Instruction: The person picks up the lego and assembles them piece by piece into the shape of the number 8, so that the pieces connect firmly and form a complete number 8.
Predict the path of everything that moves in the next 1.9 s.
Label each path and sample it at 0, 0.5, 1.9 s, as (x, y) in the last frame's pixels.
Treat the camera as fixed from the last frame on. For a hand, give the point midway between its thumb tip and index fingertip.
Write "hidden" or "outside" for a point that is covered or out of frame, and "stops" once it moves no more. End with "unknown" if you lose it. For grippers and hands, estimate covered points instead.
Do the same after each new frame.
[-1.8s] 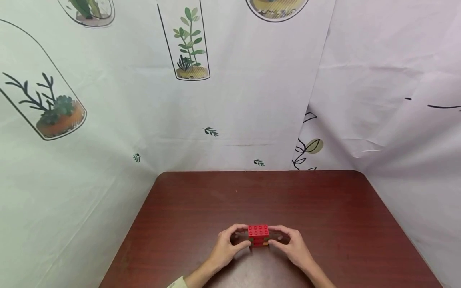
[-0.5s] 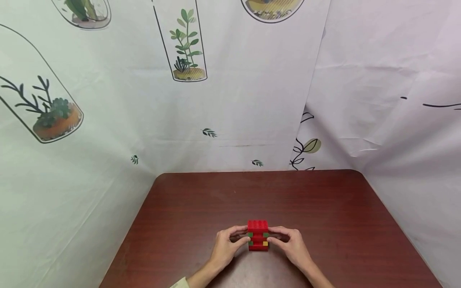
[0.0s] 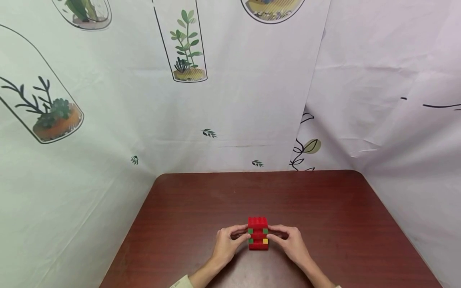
red lego figure-eight assembly: (258, 234) (258, 230) (257, 225)

